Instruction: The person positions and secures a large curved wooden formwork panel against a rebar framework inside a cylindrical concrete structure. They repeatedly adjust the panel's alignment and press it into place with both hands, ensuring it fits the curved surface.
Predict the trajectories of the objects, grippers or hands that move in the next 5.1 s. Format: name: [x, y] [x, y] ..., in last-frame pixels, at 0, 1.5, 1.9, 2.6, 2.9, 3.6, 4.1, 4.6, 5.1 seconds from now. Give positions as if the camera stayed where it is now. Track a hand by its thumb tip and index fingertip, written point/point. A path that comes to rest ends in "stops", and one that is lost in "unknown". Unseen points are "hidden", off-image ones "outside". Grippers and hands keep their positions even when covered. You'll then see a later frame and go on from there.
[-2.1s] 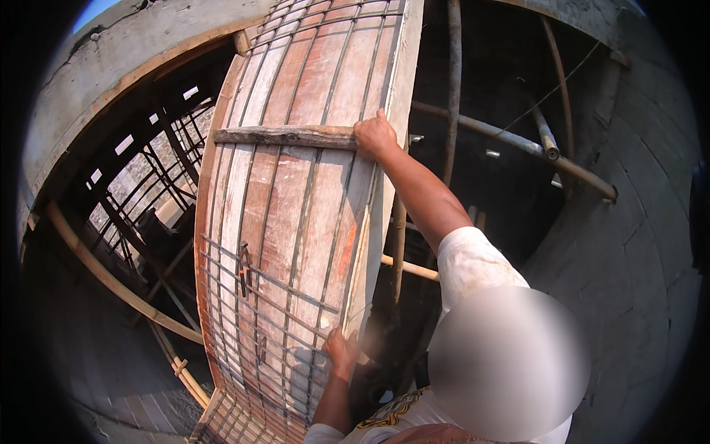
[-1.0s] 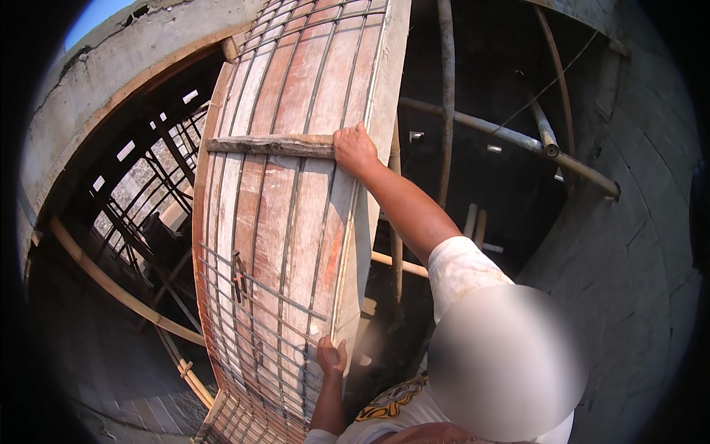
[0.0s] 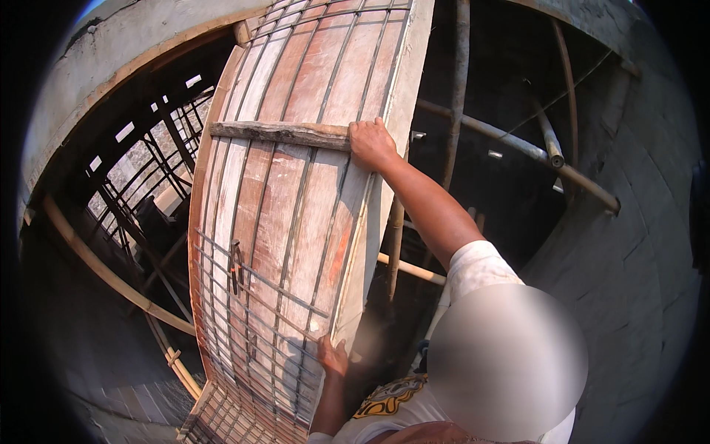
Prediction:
long pale wooden formwork board: [376, 200] [384, 187] [385, 185] stops
right hand: [358, 142]/[358, 134] [379, 122]/[408, 103] [384, 123]/[409, 103] stops

